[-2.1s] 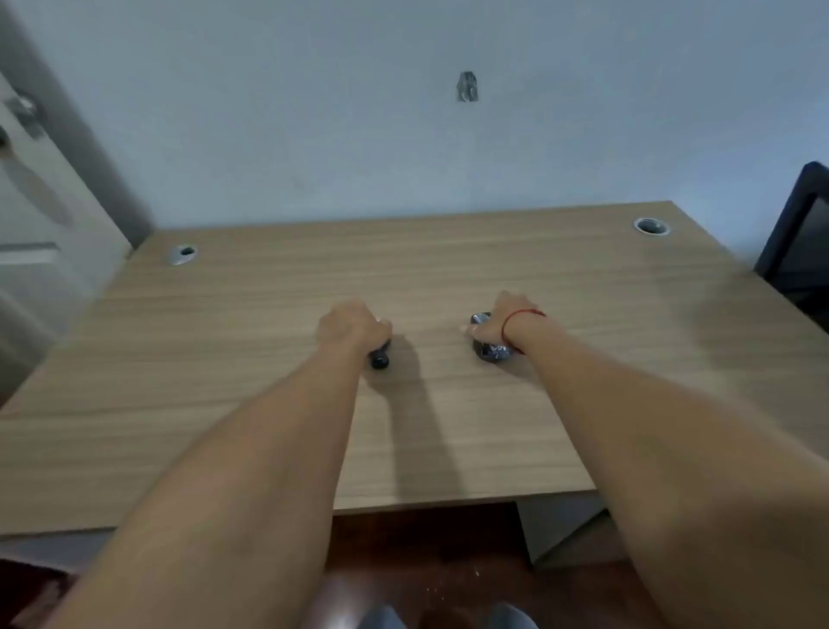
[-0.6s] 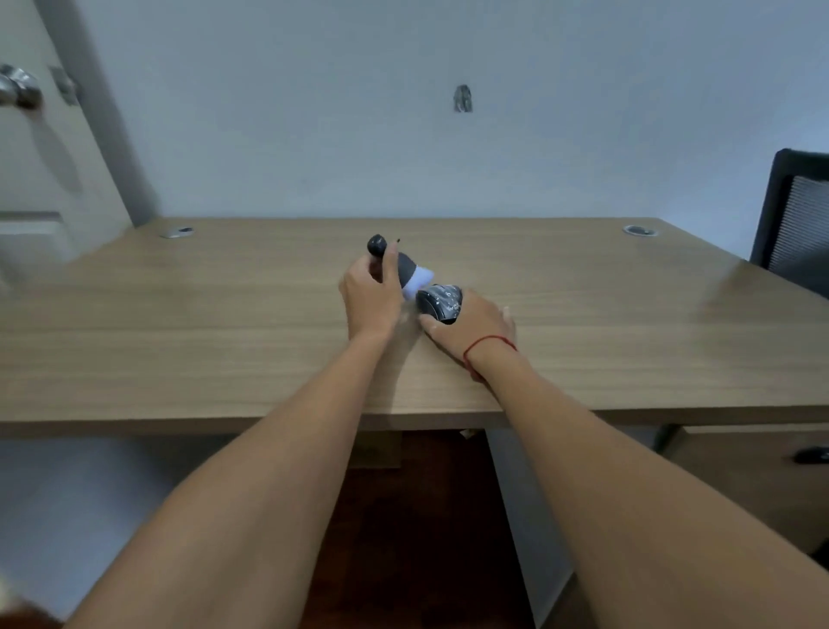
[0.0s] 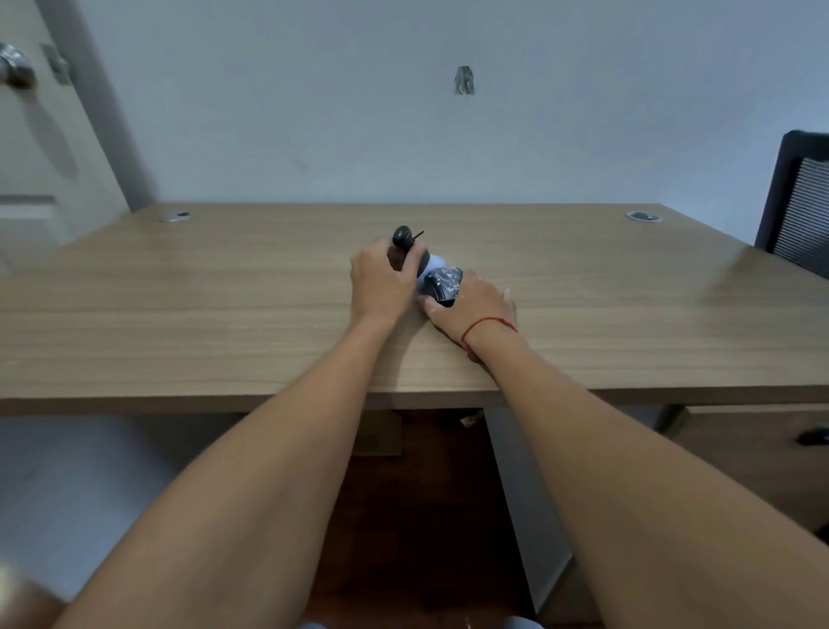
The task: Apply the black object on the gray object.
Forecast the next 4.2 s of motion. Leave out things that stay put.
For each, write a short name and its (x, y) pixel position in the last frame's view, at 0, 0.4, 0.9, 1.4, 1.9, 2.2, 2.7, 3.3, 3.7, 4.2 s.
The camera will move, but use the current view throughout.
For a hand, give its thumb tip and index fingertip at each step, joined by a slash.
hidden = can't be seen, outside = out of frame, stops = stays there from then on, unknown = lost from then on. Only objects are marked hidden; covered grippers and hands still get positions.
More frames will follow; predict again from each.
right hand: (424, 295)/(454, 283) (424, 296)/(455, 284) (424, 294)/(455, 282) (421, 294)/(454, 284) (428, 296)/(455, 283) (424, 299)/(453, 283) (423, 296)/(455, 281) (423, 294)/(451, 285) (425, 295)/(457, 274) (431, 295)/(461, 268)

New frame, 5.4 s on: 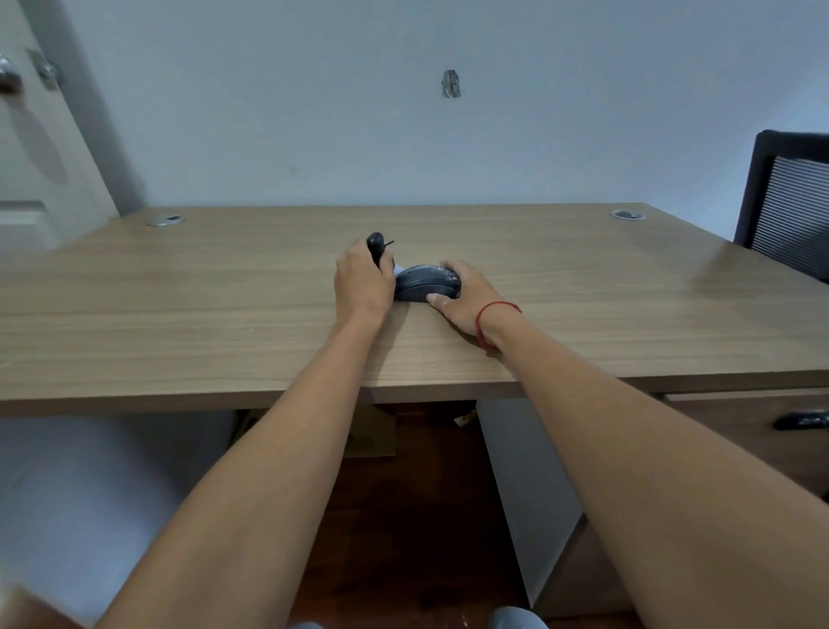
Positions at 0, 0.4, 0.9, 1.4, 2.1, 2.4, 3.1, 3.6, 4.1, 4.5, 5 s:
black brush with white bristles: (381, 257) (388, 254) (407, 252) (393, 250) (406, 250) (397, 254) (399, 255) (398, 253) (395, 258) (402, 268) (405, 274)
left hand: (385, 246)/(374, 255) (390, 245)/(380, 251) (408, 240)/(398, 254) (398, 237)/(389, 253) (406, 238)/(395, 257) (405, 245)/(394, 261) (402, 240)/(389, 261) (400, 240)/(387, 265) (400, 242)/(390, 263) (405, 246)/(398, 273) (408, 262)/(399, 279)
right hand: (423, 299)/(439, 265) (437, 278)/(461, 262) (401, 292)/(449, 273) (407, 295)/(444, 276) (408, 294)/(442, 276) (411, 295)/(438, 278) (409, 295)/(433, 279) (413, 302)/(436, 287) (427, 284)/(432, 282) (430, 279)/(433, 273) (438, 273)/(436, 272)

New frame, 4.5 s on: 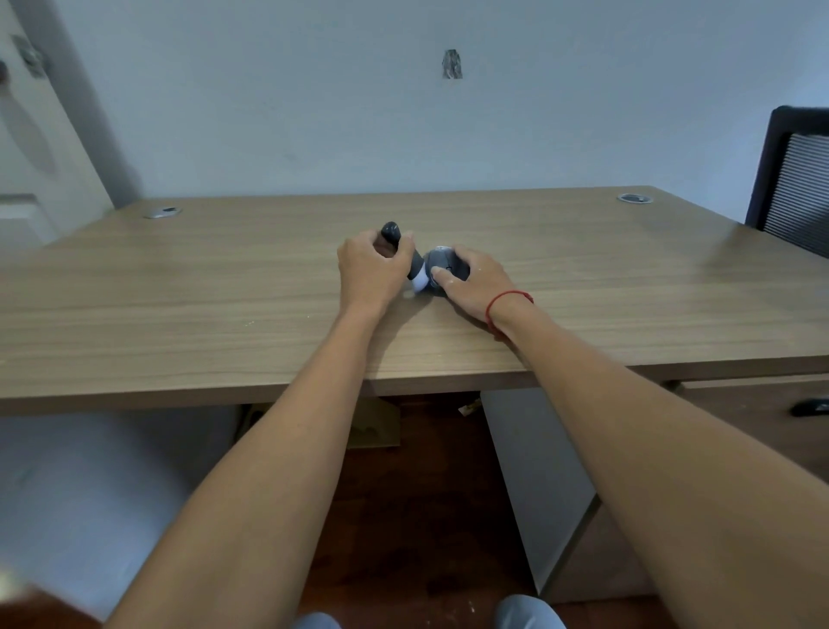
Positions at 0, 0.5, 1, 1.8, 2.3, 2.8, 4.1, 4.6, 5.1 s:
black brush with white bristles: (407, 257) (410, 262) (410, 240) (400, 251) (394, 237) (393, 246) (402, 247) (414, 236) (410, 230)
left hand: (409, 233)/(402, 262) (413, 251)/(403, 269) (412, 224)/(405, 249) (407, 236)/(396, 258) (399, 220)/(387, 239) (398, 235)/(388, 253) (403, 233)/(390, 253) (416, 218)/(406, 241) (410, 214)/(399, 236)
right hand: (435, 268)/(438, 261) (443, 262)/(441, 260) (444, 263)/(443, 267) (422, 281)/(454, 263) (426, 284)/(441, 271) (432, 288)/(442, 266) (444, 285)/(445, 254) (418, 275)/(451, 264) (414, 267)/(455, 259)

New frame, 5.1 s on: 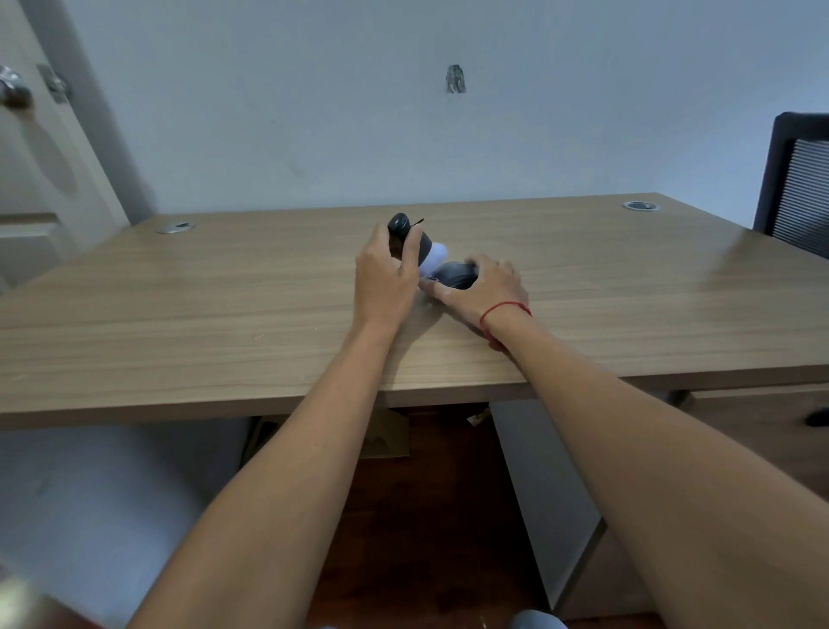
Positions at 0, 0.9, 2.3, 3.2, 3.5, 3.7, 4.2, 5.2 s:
black brush with white bristles: (414, 243) (423, 246) (403, 253) (396, 261) (404, 259) (412, 250) (417, 254) (397, 262)
gray computer mouse: (453, 276) (446, 287) (442, 289) (437, 285) stops
left hand: (415, 228)/(404, 249) (432, 230)/(421, 250) (410, 238)/(397, 263) (394, 236)/(392, 261) (407, 242)/(398, 270) (413, 228)/(404, 260) (420, 233)/(409, 258) (404, 245)/(394, 274)
right hand: (419, 279)/(460, 270) (422, 296)/(457, 251) (416, 309)/(460, 249) (438, 273)/(430, 271) (441, 270)/(433, 264) (451, 268)/(435, 280) (422, 306)/(461, 252) (422, 300)/(455, 239)

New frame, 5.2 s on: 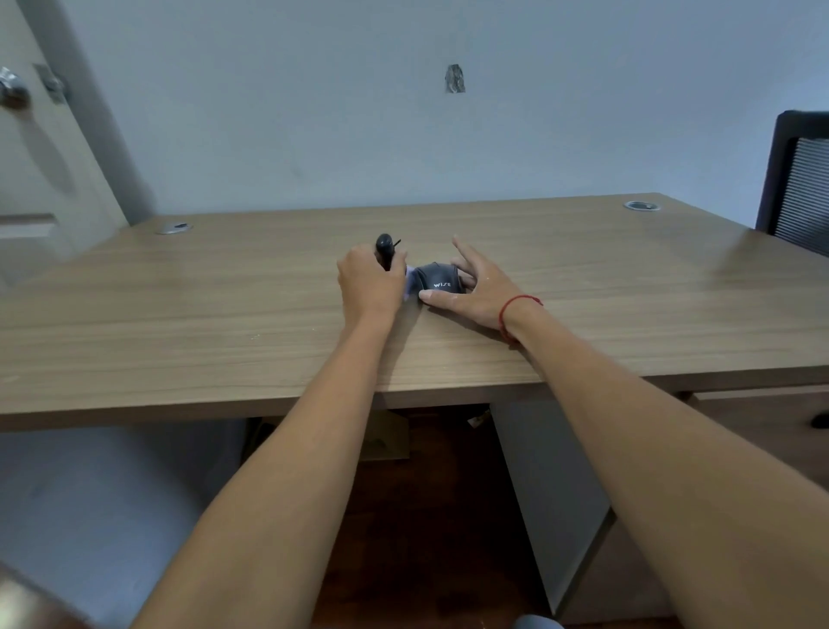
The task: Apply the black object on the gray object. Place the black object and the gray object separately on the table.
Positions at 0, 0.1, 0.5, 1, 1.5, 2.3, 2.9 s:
black brush with white bristles: (395, 261) (396, 265) (398, 268) (415, 244) (400, 255) (399, 269) (395, 264)
gray computer mouse: (438, 280) (439, 280) (440, 279) (441, 280) (439, 279) (451, 265) (450, 259)
left hand: (403, 244)/(392, 274) (402, 245)/(391, 275) (402, 255)/(393, 278) (419, 233)/(416, 244) (412, 246)/(403, 262) (417, 284)/(406, 286) (420, 280)/(389, 264)
right hand: (420, 300)/(455, 238) (422, 298)/(458, 239) (422, 299)/(457, 243) (419, 298)/(455, 246) (419, 299)/(465, 248) (434, 275)/(451, 254) (425, 281)/(454, 264)

